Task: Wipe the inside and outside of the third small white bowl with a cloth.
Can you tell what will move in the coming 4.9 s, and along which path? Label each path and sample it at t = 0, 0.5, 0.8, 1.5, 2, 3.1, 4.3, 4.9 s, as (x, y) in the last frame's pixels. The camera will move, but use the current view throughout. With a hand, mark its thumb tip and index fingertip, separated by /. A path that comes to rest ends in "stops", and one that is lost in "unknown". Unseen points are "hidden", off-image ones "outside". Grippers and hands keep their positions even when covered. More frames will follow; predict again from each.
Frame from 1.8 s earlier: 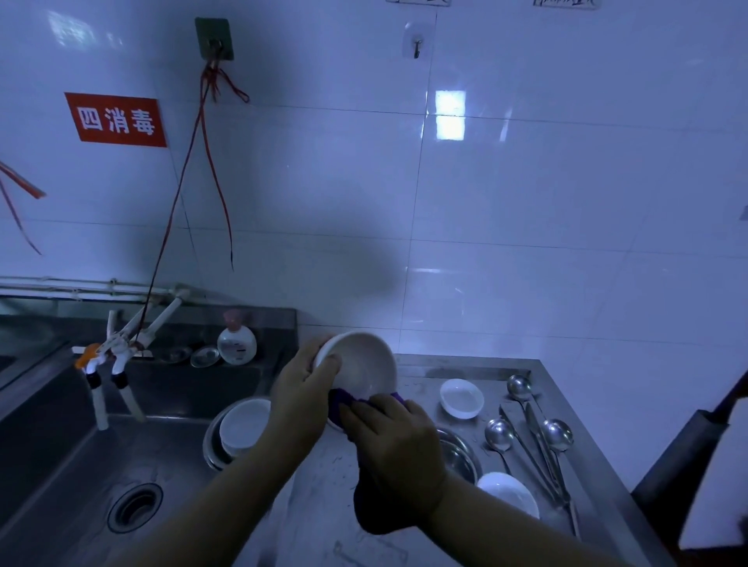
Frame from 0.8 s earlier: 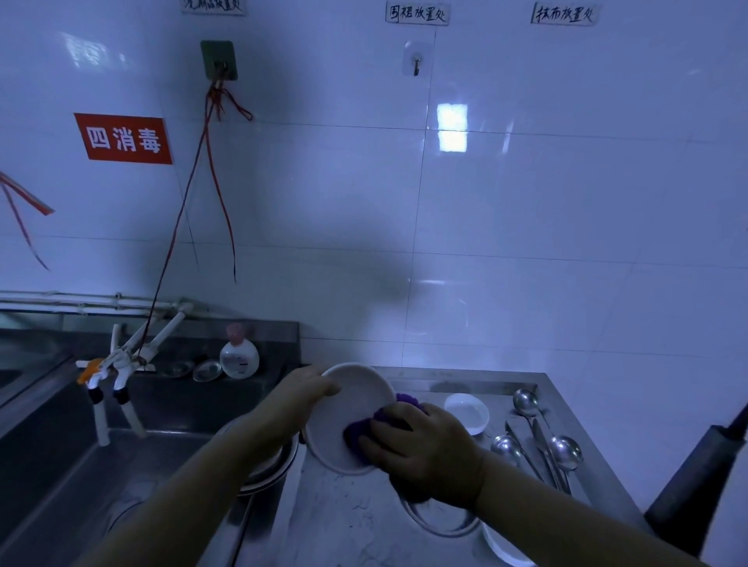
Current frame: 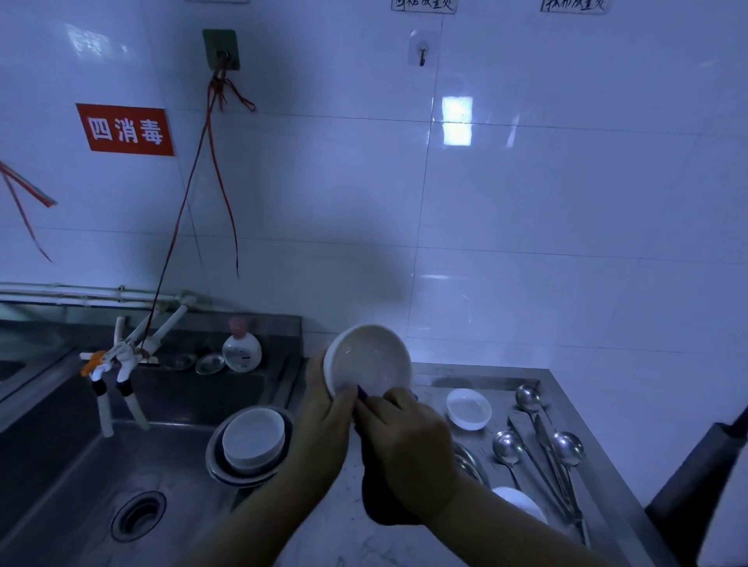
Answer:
small white bowl: (367, 364) (350, 445) (357, 424) (358, 448) (378, 433) (395, 407) (365, 379) (351, 378)
purple cloth: (380, 485) (378, 423) (427, 500) (374, 427) (429, 502) (427, 477) (411, 485) (377, 425)
left hand: (351, 383)/(345, 348) (350, 415)/(368, 405) (360, 386)/(367, 387) (362, 414)/(380, 405) (365, 478)/(379, 438) (380, 428)/(397, 402) (337, 383)/(358, 370) (327, 379)/(344, 370)
right hand: (352, 413)/(349, 399) (388, 439)/(364, 435) (375, 425)/(386, 402) (384, 487)/(365, 438) (400, 492)/(382, 461) (420, 356)/(396, 361) (391, 398)/(384, 387) (366, 418)/(366, 389)

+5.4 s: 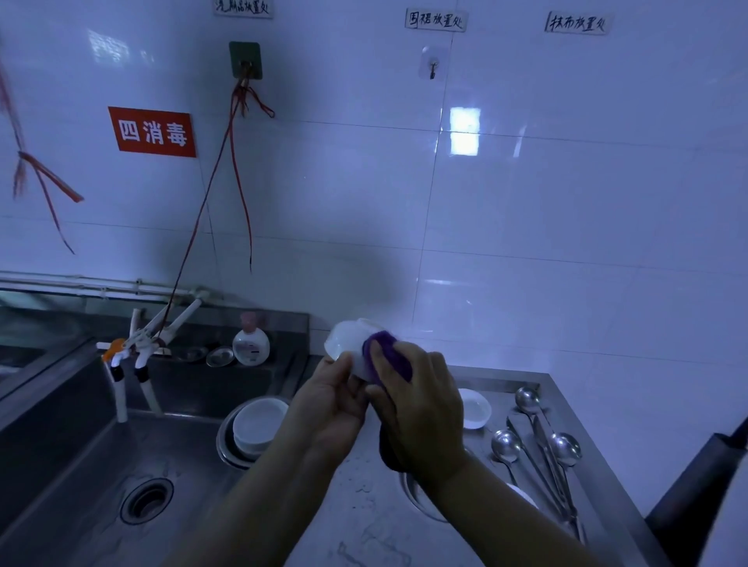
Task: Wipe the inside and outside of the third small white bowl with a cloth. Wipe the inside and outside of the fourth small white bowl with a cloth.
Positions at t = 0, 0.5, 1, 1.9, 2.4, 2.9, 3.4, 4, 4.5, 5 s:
small white bowl: (354, 346) (378, 362) (370, 420) (292, 415) (260, 413) stops
small white bowl: (525, 496) (525, 496) (525, 496) (525, 496) (525, 496) (525, 496) (574, 431) (709, 331) (633, 343) (557, 319)
purple cloth: (387, 368) (401, 443) (426, 446) (432, 492) (435, 514) (548, 536) (632, 549) (548, 482) (525, 430) (504, 367)
left hand: (349, 355)/(362, 345) (347, 364)/(367, 358) (348, 400)/(362, 388) unknown
right hand: (370, 376)/(382, 342) (429, 363)/(426, 331) (385, 360)/(373, 362) unknown

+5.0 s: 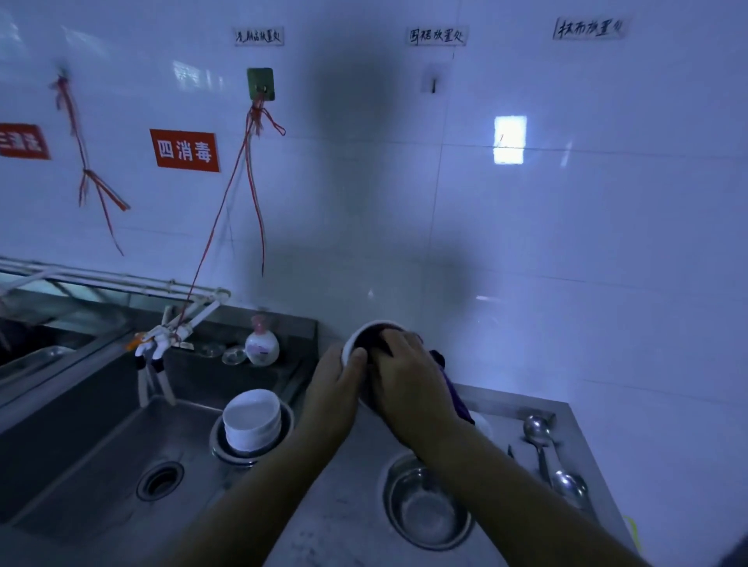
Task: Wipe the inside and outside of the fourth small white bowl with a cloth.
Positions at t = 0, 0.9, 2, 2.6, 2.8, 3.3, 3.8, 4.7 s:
small white bowl: (372, 348) (384, 407) (420, 352) (421, 367) (428, 344) (413, 401) (427, 384) (401, 424)
purple cloth: (449, 392) (410, 368) (418, 434) (408, 397) (413, 443) (412, 411) (410, 413) (405, 416)
left hand: (361, 347)/(370, 354) (379, 376)/(408, 362) (393, 359)/(402, 349) (411, 367)/(420, 340) (405, 357)/(408, 332) (410, 377)/(420, 368) (409, 373)/(421, 357) (412, 391)/(411, 392)
right hand: (365, 367)/(368, 346) (411, 399)/(385, 380) (380, 398)/(384, 380) (413, 413)/(401, 400) (390, 388)/(394, 362) (421, 427)/(408, 418) (415, 429)/(406, 423) (419, 436)/(405, 431)

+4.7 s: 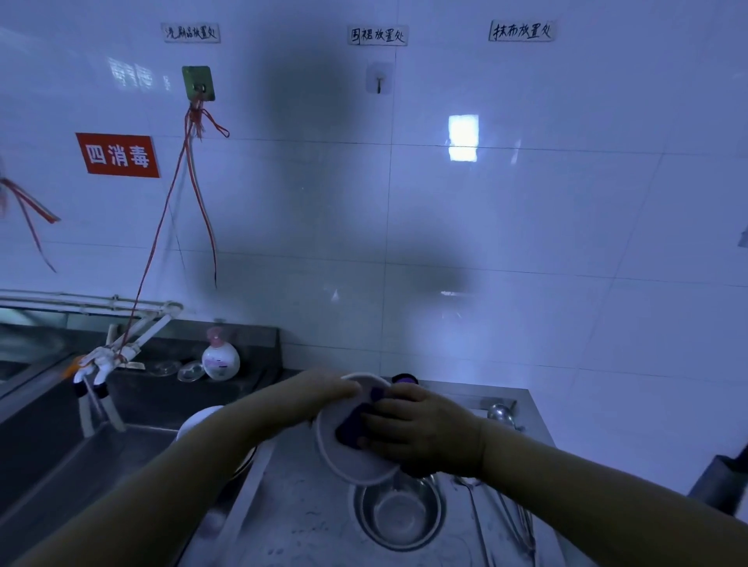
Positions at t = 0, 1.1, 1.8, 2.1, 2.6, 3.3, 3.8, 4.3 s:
small white bowl: (354, 431) (374, 368) (389, 367) (394, 383) (398, 365) (402, 372) (385, 368) (368, 348)
purple cloth: (361, 422) (398, 358) (417, 368) (410, 350) (421, 464) (449, 407) (428, 448) (389, 367)
left hand: (365, 397)/(366, 397) (380, 389)/(398, 374) (377, 382)/(392, 360) (388, 392)/(403, 372) (369, 366)/(390, 350) (374, 366)/(396, 354) (372, 368)/(389, 354) (355, 357)/(378, 349)
right hand: (376, 441)/(362, 437) (386, 391)/(388, 343) (414, 349)/(410, 316) (418, 342)/(394, 325) (445, 343)/(429, 319) (440, 366)/(434, 347) (414, 342)/(403, 319) (375, 391)/(372, 361)

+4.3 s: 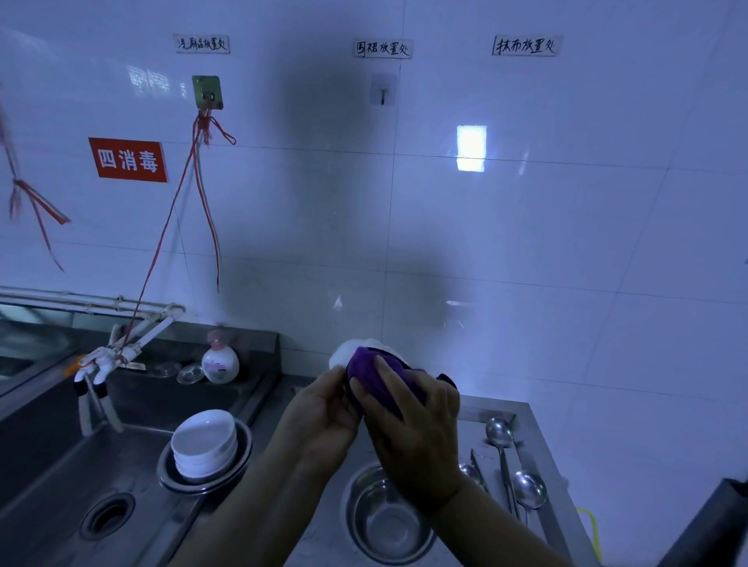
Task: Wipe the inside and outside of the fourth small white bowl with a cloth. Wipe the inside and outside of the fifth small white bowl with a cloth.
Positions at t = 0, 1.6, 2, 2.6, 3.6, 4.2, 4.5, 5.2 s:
small white bowl: (359, 358) (221, 430) hidden hidden hidden (202, 427) stops
small white bowl: (422, 433) (422, 433) (422, 433) (422, 433) (433, 426) (423, 423) (414, 421) (364, 447)
purple cloth: (378, 378) (369, 517) hidden hidden (457, 501) (464, 497) (450, 490) (402, 557)
left hand: (345, 366)/(368, 359) (209, 433)/(215, 441) unknown
right hand: (363, 402)/(361, 371) (362, 441)/(364, 457) unknown

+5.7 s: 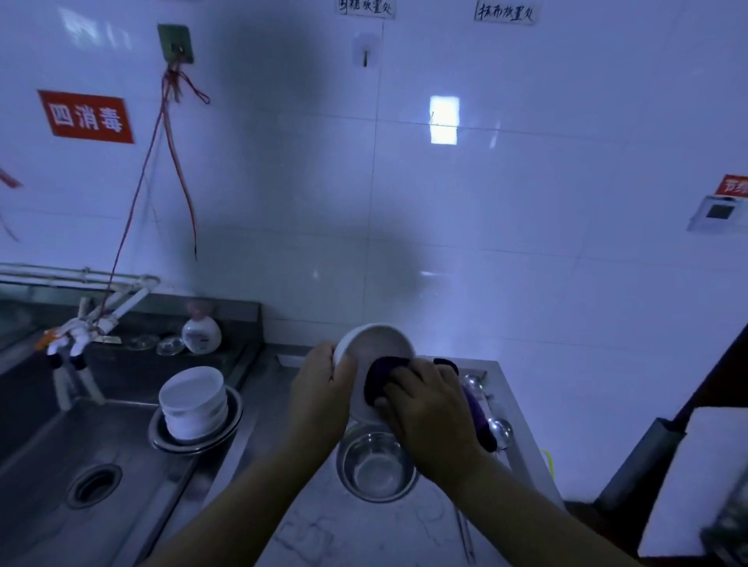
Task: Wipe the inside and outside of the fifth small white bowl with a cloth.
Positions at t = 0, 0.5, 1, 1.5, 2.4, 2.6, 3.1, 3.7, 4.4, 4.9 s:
small white bowl: (373, 362) (403, 367) (418, 342) (405, 399) (396, 385) (402, 337) (388, 385) (395, 352) (386, 367) (385, 390)
purple cloth: (403, 381) (395, 400) (416, 373) (415, 410) (401, 402) (413, 392) (398, 392) (406, 400) (409, 427) (392, 382)
left hand: (349, 356)/(348, 373) (380, 347)/(377, 370) (398, 351)/(400, 340) (406, 370)/(414, 358) (392, 354)/(407, 343) (388, 349)/(386, 325) (377, 364)/(389, 362) (386, 368)/(376, 337) (371, 350)/(397, 335) (378, 363)/(402, 351)
right hand: (381, 393)/(389, 391) (391, 419)/(385, 405) (393, 392)/(393, 383) (418, 417)/(417, 419) (403, 405)/(404, 413) (389, 377)/(388, 378) (399, 399)/(397, 401) (385, 398)/(387, 394) (378, 401)/(364, 387) (411, 409)/(387, 386)

